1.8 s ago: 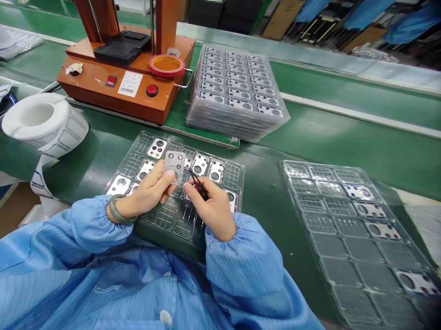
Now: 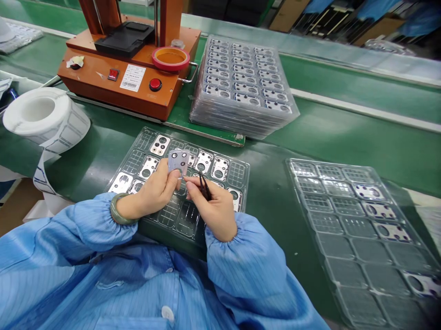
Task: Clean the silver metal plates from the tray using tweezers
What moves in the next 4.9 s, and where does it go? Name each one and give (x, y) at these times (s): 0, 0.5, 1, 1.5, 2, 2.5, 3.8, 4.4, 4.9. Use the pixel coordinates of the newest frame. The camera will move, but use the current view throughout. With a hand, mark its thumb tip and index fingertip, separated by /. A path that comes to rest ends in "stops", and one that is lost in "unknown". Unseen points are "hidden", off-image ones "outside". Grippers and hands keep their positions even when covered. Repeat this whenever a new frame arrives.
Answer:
black tweezers: (204, 186) (201, 177) (195, 186) (195, 188) (191, 192) (205, 181) (201, 186) stops
silver metal plate with lens holes: (178, 166) (176, 163) (173, 160) (177, 164) (180, 166) (182, 167) (186, 178) stops
left hand: (178, 172)/(175, 175) (178, 168)/(175, 174) (175, 165)/(172, 172) (176, 170)/(175, 173) (179, 174)/(177, 175) (182, 174)/(179, 179) (186, 182)/(184, 186) (185, 183)/(183, 183) (185, 186)/(184, 186)
right hand: (189, 185)/(182, 179) (200, 182)/(192, 177) (190, 184)/(187, 189) (190, 185)/(188, 192) (189, 186)/(184, 201) (195, 181)/(195, 186) (186, 191)/(190, 198) (187, 191)/(189, 193) (187, 194)/(192, 196)

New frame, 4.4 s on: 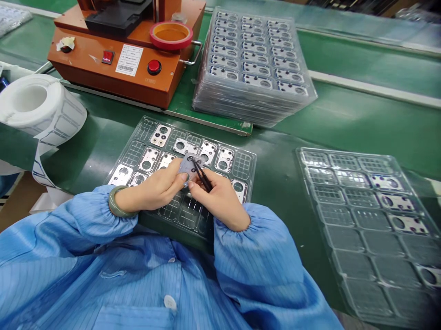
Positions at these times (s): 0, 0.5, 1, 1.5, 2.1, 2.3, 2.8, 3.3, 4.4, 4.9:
black tweezers: (203, 177) (202, 177) (208, 178) (207, 178) (208, 178) (209, 177) (198, 180) (192, 178) (208, 174) (212, 172)
silver metal plate with lens holes: (189, 171) (191, 172) (190, 171) (189, 170) (187, 166) (176, 154) (174, 151) (173, 152) (174, 153) (182, 159)
left hand: (187, 175)/(185, 175) (187, 178)/(185, 178) (186, 177)/(185, 178) (187, 175)/(186, 177) (185, 170)/(183, 174) (178, 159)/(175, 165) (177, 155)/(172, 164) (174, 150)/(170, 163) (174, 154)/(170, 165) (180, 162)/(177, 173)
right hand: (189, 183)/(192, 186) (190, 187)/(194, 188) (192, 184)/(193, 188) (191, 183)/(192, 188) (194, 179)/(195, 178) (200, 177)/(201, 172) (191, 179)/(190, 175) (189, 180)/(186, 172) (205, 170)/(191, 179) (196, 172)/(196, 167)

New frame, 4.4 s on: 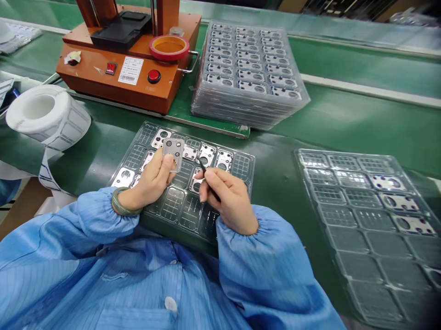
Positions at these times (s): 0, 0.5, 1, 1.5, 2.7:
black tweezers: (206, 175) (210, 173) (220, 168) (218, 174) (220, 173)
silver metal plate with lens holes: (173, 156) (181, 161) (197, 171) (194, 173) (192, 173)
left hand: (173, 156)/(170, 168) (179, 164)/(176, 175) (191, 189)/(189, 182) (190, 187)/(187, 185) (184, 176)/(187, 177)
right hand: (202, 172)/(190, 180) (194, 174)/(194, 169) (205, 170)/(206, 175) (201, 176)/(207, 181) (203, 172)/(204, 178)

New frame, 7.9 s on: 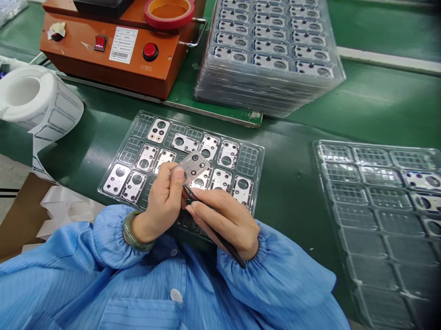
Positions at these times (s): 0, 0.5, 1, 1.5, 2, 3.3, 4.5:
black tweezers: (215, 229) (209, 229) (218, 230) (352, 202) (322, 194) (346, 204) (299, 195)
silver metal plate with lens holes: (191, 168) (189, 167) (189, 167) (199, 178) (212, 199) (209, 223) (209, 223)
left hand: (179, 170)/(182, 177) (179, 169)/(181, 176) (180, 169)/(182, 176) (194, 178)/(191, 173) (202, 192)/(203, 184) (206, 210)/(210, 199) (167, 189)/(162, 194)
right hand: (193, 212)/(188, 209) (192, 212)/(186, 210) (197, 213)/(193, 210) (315, 171)/(323, 175) (303, 169)/(302, 169) (317, 175)/(311, 173) (267, 175)/(268, 166)

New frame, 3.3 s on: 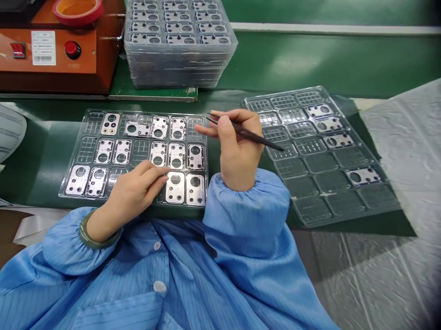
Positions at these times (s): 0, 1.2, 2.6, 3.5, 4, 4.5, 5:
black tweezers: (245, 133) (216, 138) (182, 140) (174, 139) (172, 141) stops
left hand: (165, 179)/(169, 170) (123, 170)/(122, 178) (109, 183)/(95, 168) (109, 181)/(99, 170) (106, 178)/(94, 163) (104, 177)/(90, 164) (95, 175)/(78, 168)
right hand: (222, 118)/(221, 119) (194, 131)/(193, 123) (185, 145)/(172, 123) (176, 145)/(166, 130) (174, 144)/(165, 127) (174, 145)/(164, 128) (172, 150)/(162, 133)

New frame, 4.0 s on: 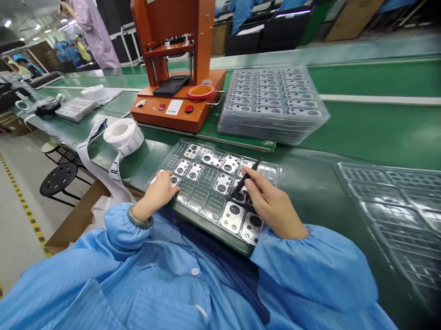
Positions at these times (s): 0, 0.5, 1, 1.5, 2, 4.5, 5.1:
black tweezers: (245, 179) (245, 179) (243, 181) (242, 181) (242, 182) (267, 175) (255, 155)
silver metal plate with lens holes: (174, 182) (174, 182) (174, 182) (174, 182) (174, 182) hidden (222, 162)
left hand: (176, 187)/(172, 174) (175, 186)/(170, 173) (170, 182)/(161, 173) (169, 184)/(162, 172) (164, 188)/(158, 176) unknown
right hand: (246, 181)/(241, 166) (247, 182)/(240, 166) (243, 185)/(237, 170) (242, 186)/(236, 172) (241, 188)/(236, 174) (272, 166)/(268, 162) (253, 159)/(253, 152)

